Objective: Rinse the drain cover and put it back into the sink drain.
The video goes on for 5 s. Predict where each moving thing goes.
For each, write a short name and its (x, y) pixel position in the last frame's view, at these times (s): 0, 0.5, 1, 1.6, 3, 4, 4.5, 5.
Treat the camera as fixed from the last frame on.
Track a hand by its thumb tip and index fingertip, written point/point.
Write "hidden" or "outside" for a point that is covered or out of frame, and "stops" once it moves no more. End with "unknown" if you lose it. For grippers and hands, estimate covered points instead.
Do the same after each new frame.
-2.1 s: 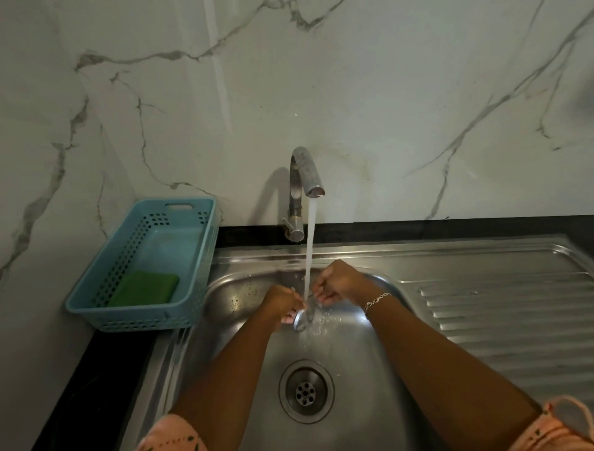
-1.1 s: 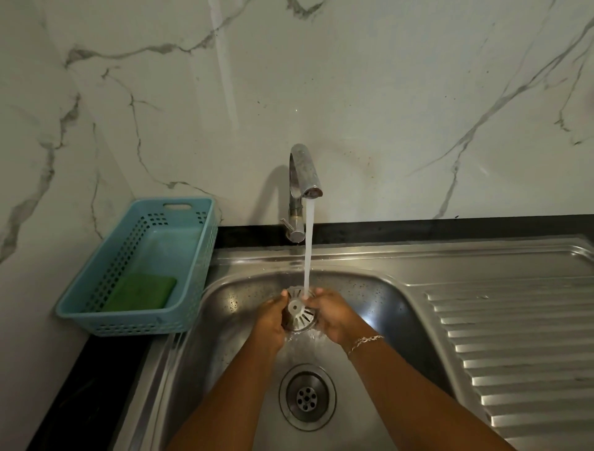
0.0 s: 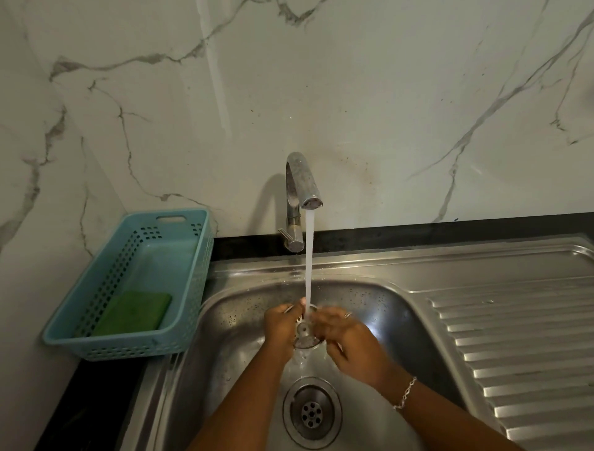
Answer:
round metal drain cover: (305, 328) (300, 327) (309, 317) (307, 320) (314, 324) (311, 332) (308, 336) (309, 357)
left hand: (303, 301)/(305, 309) (300, 309)/(298, 308) (301, 329)/(302, 313) (294, 324)/(297, 308) (304, 306)/(305, 304) (305, 319)/(307, 314) (298, 327)/(300, 321) (298, 357)/(301, 350)
right hand: (328, 335)/(304, 320) (307, 320)/(311, 323) (320, 310)/(314, 312) (319, 333)/(314, 318) (323, 305)/(319, 306) (291, 236)/(282, 229) (308, 251)/(306, 238) (331, 358)/(325, 348)

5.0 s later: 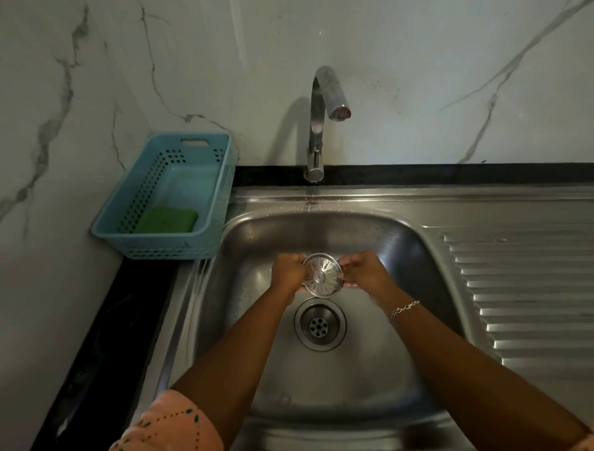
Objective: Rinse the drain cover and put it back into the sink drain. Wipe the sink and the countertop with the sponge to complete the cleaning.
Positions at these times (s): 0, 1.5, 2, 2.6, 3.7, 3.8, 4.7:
round metal drain cover: (321, 275) (321, 323) stops
green sponge cloth: (167, 220) (167, 220) (167, 220) (167, 220) (166, 218) (164, 219) (149, 200)
left hand: (312, 273)/(314, 268) (304, 322)/(306, 317) (307, 309)/(307, 289) (316, 294)/(304, 250) (169, 305)/(153, 245) (170, 310)/(157, 248) (170, 291)/(151, 235)
right hand: (341, 278)/(337, 270) (344, 318)/(338, 320) (342, 305)/(337, 295) (330, 288)/(340, 252) (187, 214)/(173, 209) (184, 218)/(171, 215) (161, 182)/(156, 179)

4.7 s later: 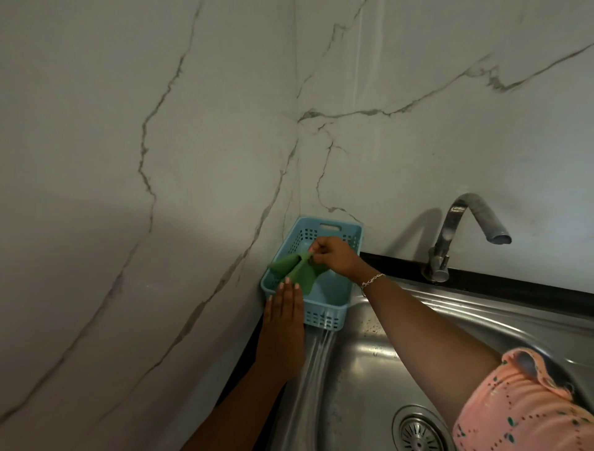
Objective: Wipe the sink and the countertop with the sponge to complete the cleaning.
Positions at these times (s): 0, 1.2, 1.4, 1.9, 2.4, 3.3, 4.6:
green sponge cloth: (299, 271) outside (534, 322) (516, 325) (453, 312) (373, 294) (326, 305)
light blue plastic basket: (316, 272) (316, 272) (316, 272) (316, 272) (316, 272) (314, 270) (312, 256)
left hand: (300, 352)/(298, 299) (355, 387)/(371, 349) (342, 397)/(360, 366) (348, 377)/(334, 370) (348, 375)/(337, 366) (326, 312)/(313, 302) (334, 243)/(321, 239)
right hand: (313, 259)/(312, 256) (593, 326)/outside (529, 335)/(546, 315) (489, 336)/(516, 315) (417, 326)/(442, 296) (346, 299)/(363, 282) (311, 307)/(308, 290)

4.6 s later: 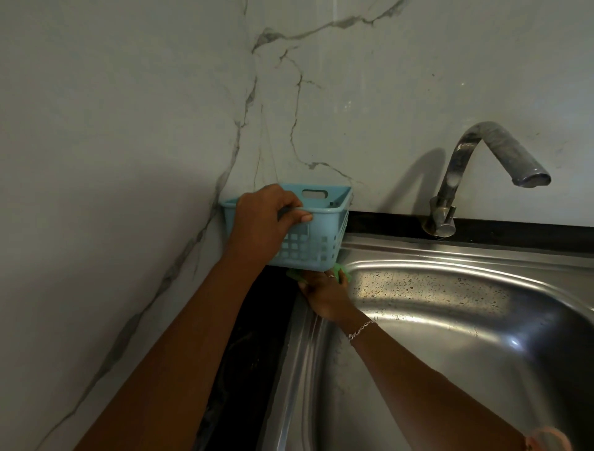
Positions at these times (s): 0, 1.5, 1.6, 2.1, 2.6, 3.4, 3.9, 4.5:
green sponge cloth: (317, 275) outside outside outside outside outside outside outside
left hand: (311, 208)/(297, 204) (357, 431)/(345, 411) (358, 439)/(345, 418) outside outside outside outside outside
right hand: (299, 281)/(295, 261) outside outside outside outside outside outside unknown

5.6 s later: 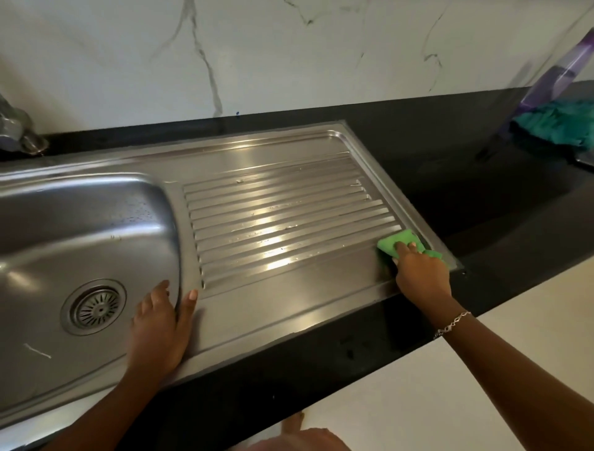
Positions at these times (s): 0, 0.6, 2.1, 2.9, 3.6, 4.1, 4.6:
green sponge cloth: (407, 248) (299, 296) (195, 278) (285, 268) (385, 233) (383, 219) (331, 232)
left hand: (189, 296)/(166, 284) (178, 289)/(163, 282) (140, 289)/(164, 275) (220, 323)/(188, 270) (238, 257)/(199, 243) (208, 266)/(179, 251) (209, 261)/(179, 250)
right hand: (399, 258)/(399, 242) (284, 311)/(291, 276) (165, 324)/(174, 287) (273, 277)/(270, 249) (389, 241)/(378, 208) (380, 223)/(372, 197) (316, 230)/(320, 218)

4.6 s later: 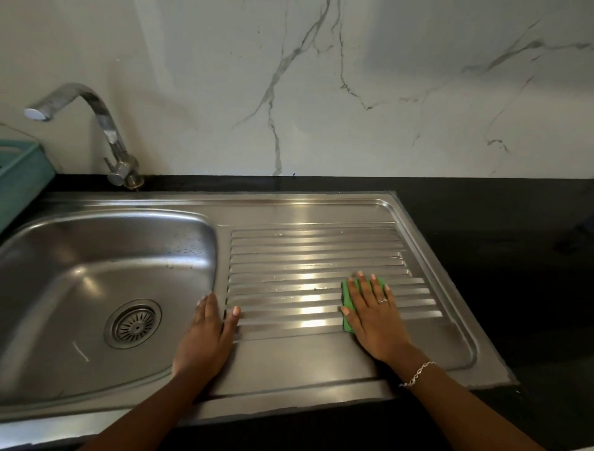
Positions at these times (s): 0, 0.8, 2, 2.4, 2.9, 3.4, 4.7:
green sponge cloth: (360, 302) (219, 287) (355, 280) (402, 277) (398, 268) (354, 260) (231, 252)
left hand: (233, 307)/(212, 290) (208, 298)/(195, 286) (265, 297)/(233, 266) (256, 290)/(227, 264) (257, 290)/(229, 262) (248, 286)/(226, 260) (239, 278)/(208, 256)
right hand: (343, 297)/(352, 285) (200, 316)/(199, 287) (355, 282)/(354, 254) (398, 278)/(398, 252) (393, 267)/(396, 245) (340, 261)/(348, 241) (214, 260)/(222, 237)

